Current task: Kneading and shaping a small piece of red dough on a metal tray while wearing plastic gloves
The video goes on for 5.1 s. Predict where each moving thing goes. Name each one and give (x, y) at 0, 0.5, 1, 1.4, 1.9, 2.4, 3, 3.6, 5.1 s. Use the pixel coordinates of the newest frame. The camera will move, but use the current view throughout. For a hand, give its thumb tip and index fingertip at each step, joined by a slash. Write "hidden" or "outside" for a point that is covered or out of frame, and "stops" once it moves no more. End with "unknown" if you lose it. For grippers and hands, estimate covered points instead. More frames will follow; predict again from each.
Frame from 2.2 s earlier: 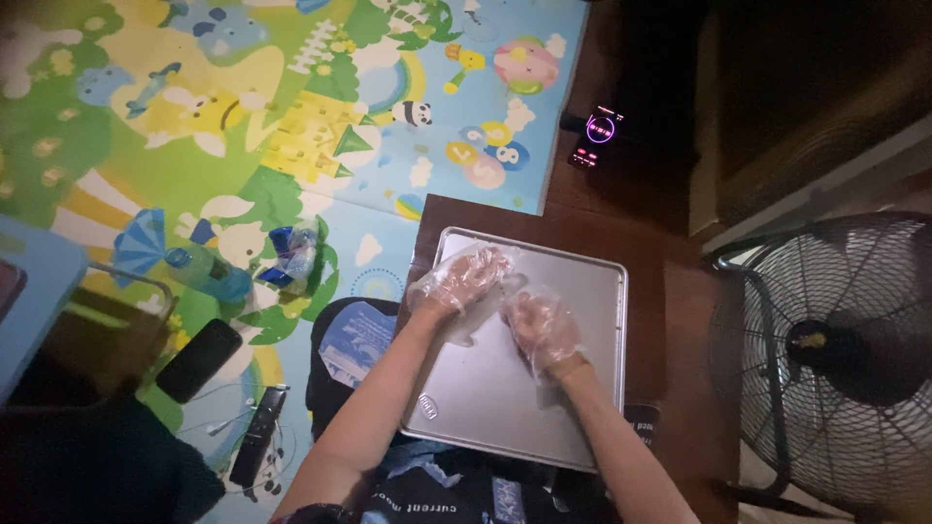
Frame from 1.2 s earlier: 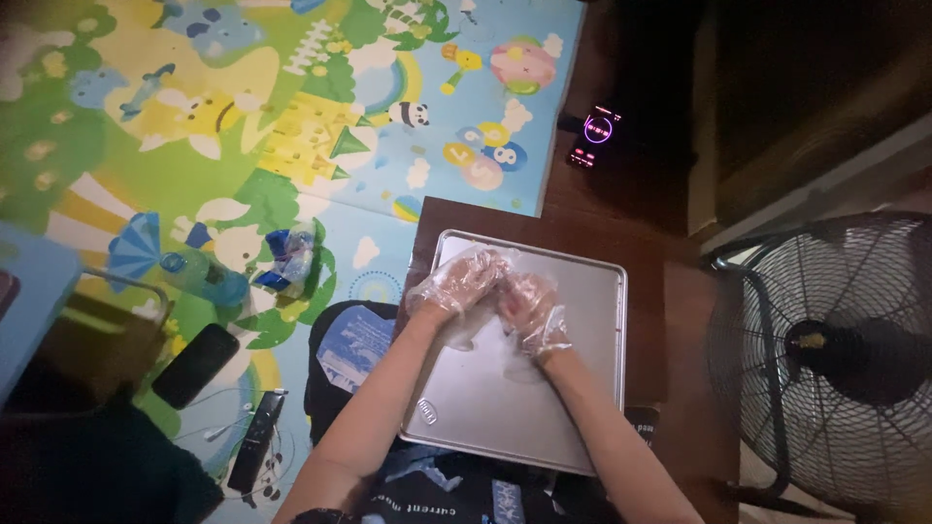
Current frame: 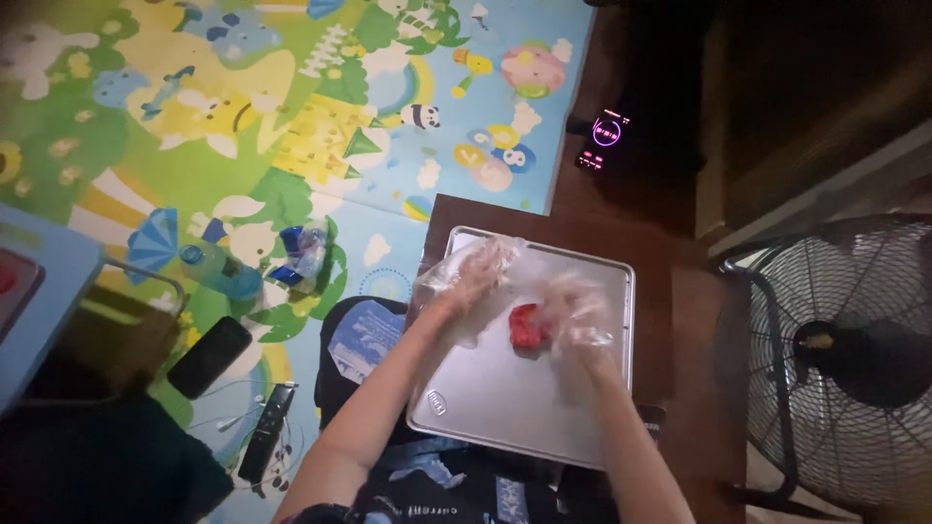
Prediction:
small piece of red dough: (527, 326) (527, 313) (517, 310) (514, 317) (528, 315) (520, 311) stops
left hand: (509, 286)/(499, 256) (568, 361)/(576, 327) (502, 282)/(502, 264) (513, 276)/(509, 263) (509, 328)/(526, 275) (509, 283)/(510, 266) stops
right hand: (548, 304)/(545, 312) (605, 267)/(585, 241) (505, 327)/(514, 301) (491, 307)/(506, 315) (540, 382)/(536, 295) (506, 320)/(520, 316) (504, 311)/(517, 309) (506, 313)/(517, 315) (506, 316)/(516, 320)

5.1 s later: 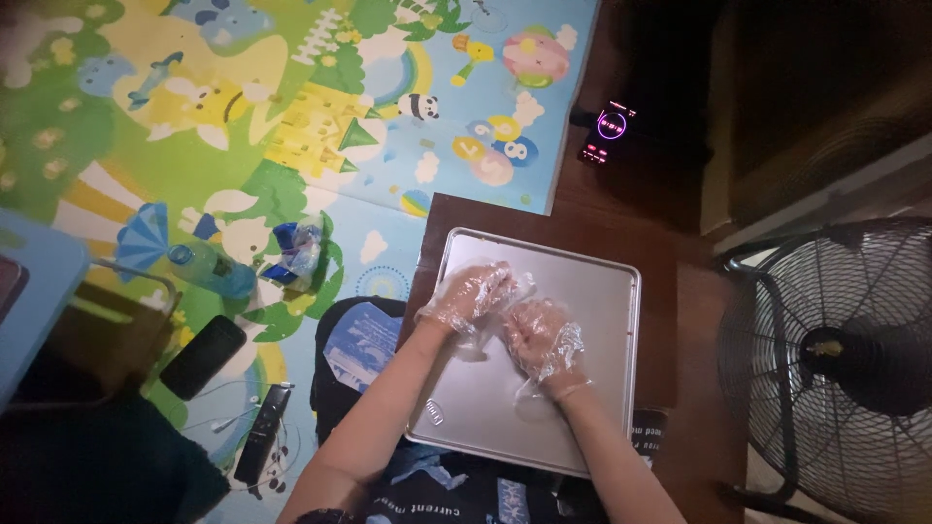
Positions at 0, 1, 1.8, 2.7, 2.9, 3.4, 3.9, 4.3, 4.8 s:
left hand: (509, 288)/(508, 276) (501, 310)/(508, 284) (505, 299)/(507, 276) (512, 304)/(516, 285) (509, 305)/(511, 284) (507, 303)/(507, 276) (508, 304)/(508, 276) (512, 295)/(514, 283) (496, 280)/(500, 270)
right hand: (504, 325)/(515, 329) (521, 354)/(517, 340) (505, 320)/(508, 279) (504, 322)/(508, 280) (504, 321)/(505, 281) (500, 320)/(505, 296) (500, 319)/(506, 298) (494, 314)/(503, 307) (487, 344)/(500, 315)

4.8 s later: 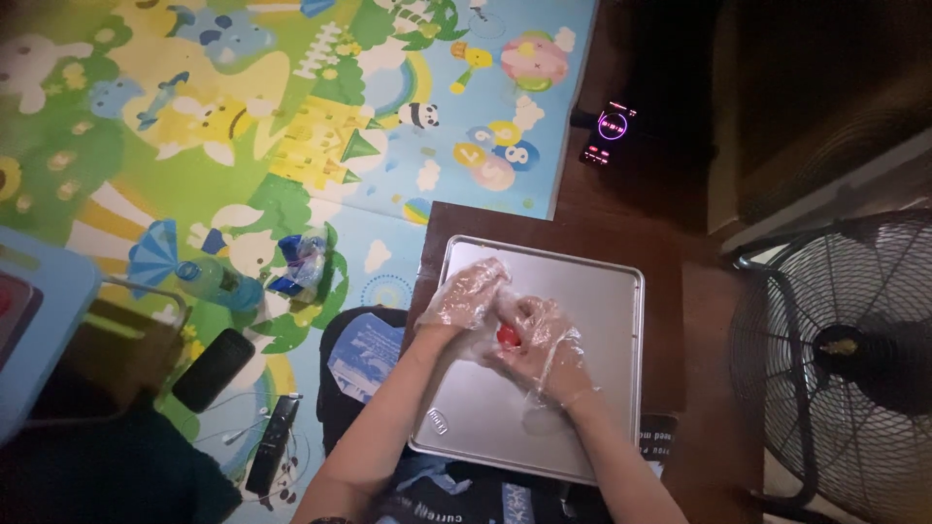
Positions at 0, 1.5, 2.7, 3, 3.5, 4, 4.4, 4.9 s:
small piece of red dough: (508, 336) (508, 342) (523, 342) (520, 333) (524, 322) (515, 336) (517, 331) (519, 325)
left hand: (498, 287)/(503, 277) (497, 298)/(501, 285) (509, 322)/(523, 285) (495, 297)/(509, 279) (492, 299)/(505, 285) (495, 308)/(508, 277) (498, 294)/(504, 277) (505, 313)/(514, 283)
right hand: (488, 353)/(500, 324) (489, 350)/(509, 339) (526, 342)/(527, 338) (497, 338)/(510, 308) (501, 328)/(514, 333) (479, 378)/(491, 330) (481, 343)/(490, 325) (486, 341)/(501, 319)

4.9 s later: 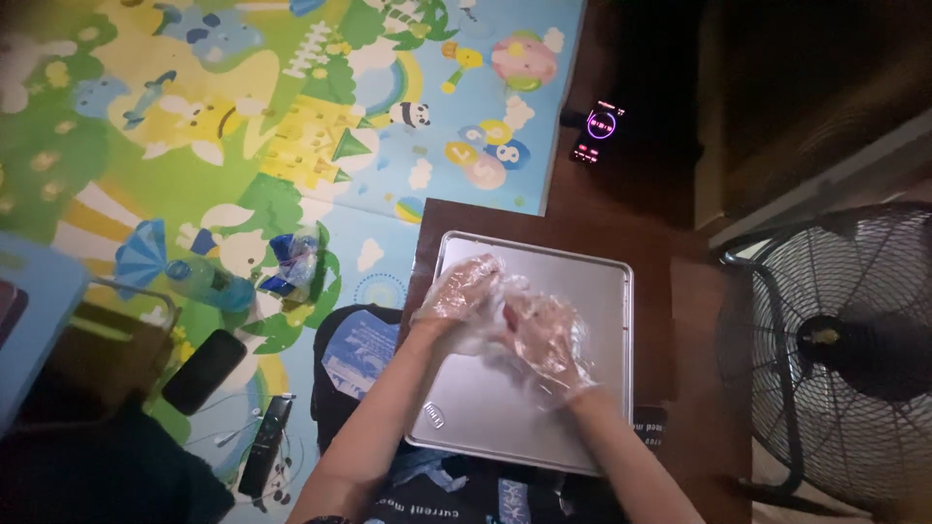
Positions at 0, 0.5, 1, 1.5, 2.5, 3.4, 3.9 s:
small piece of red dough: (513, 316) (511, 317) (510, 317) (537, 324) (530, 315) (510, 308) (516, 299)
left hand: (498, 307)/(507, 277) (488, 285)/(492, 277) (494, 319)/(495, 289) (576, 368)/(565, 306) (515, 302)/(503, 298) (482, 286)/(488, 277) (486, 295)/(498, 290)
right hand: (480, 332)/(494, 312) (476, 339)/(485, 308) (539, 325)/(530, 315) (570, 311)/(574, 270) (528, 310)/(526, 281) (479, 313)/(499, 312) (497, 331)/(505, 303)

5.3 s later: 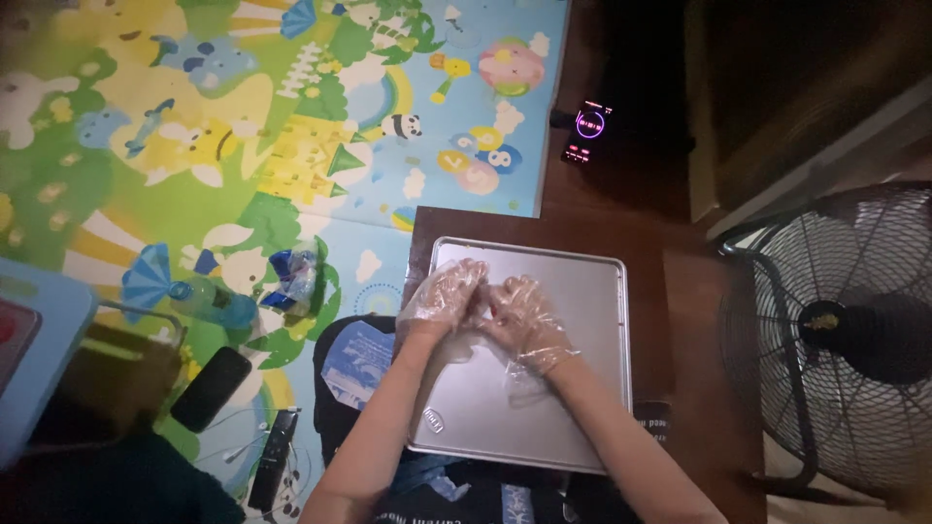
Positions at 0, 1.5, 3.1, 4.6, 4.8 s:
small piece of red dough: (491, 309) (491, 338) (507, 313) hidden hidden
left hand: (458, 289)/(469, 271) (475, 269)/(476, 276) (483, 322)/(474, 265) (468, 291)/(476, 272) (475, 313)/(471, 275)
right hand: (462, 325)/(493, 315) (470, 343)/(492, 340) (496, 335)/(505, 323) (477, 333)/(498, 334) (509, 333)/(495, 327)

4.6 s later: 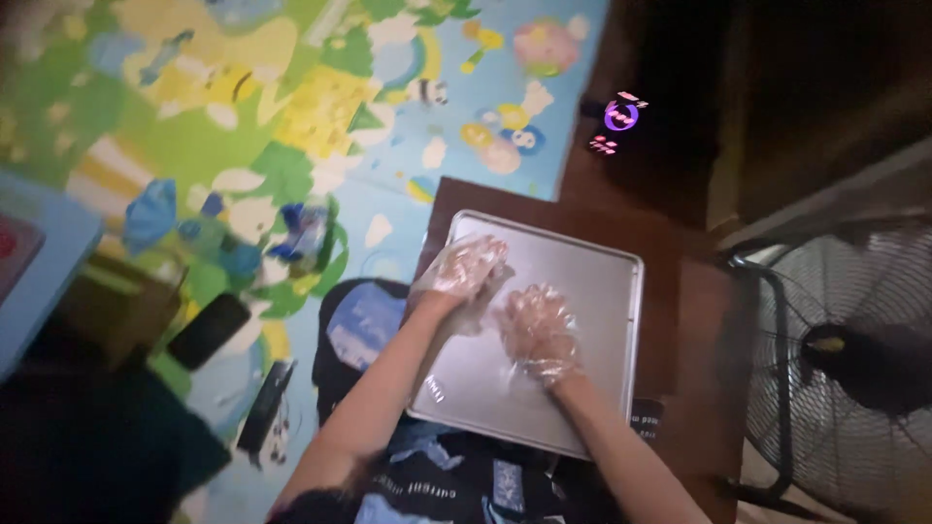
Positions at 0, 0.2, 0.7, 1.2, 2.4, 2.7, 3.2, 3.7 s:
small piece of red dough: hidden hidden (508, 311) hidden (542, 301) (524, 307) (517, 291) (514, 302)
left hand: (492, 266)/(501, 248) (498, 289)/(496, 251) (499, 253)/(504, 247) (501, 253)/(496, 248) (485, 331)/(508, 255) (488, 320)/(499, 253) (505, 250)/(504, 245) (479, 259)/(489, 236)
right hand: (493, 310)/(513, 314) (524, 314)/(511, 306) (485, 335)/(492, 307) (497, 323)/(515, 328) (549, 288)/(533, 299) (510, 301)/(519, 288) (491, 293)/(508, 296) (509, 306)/(492, 286)

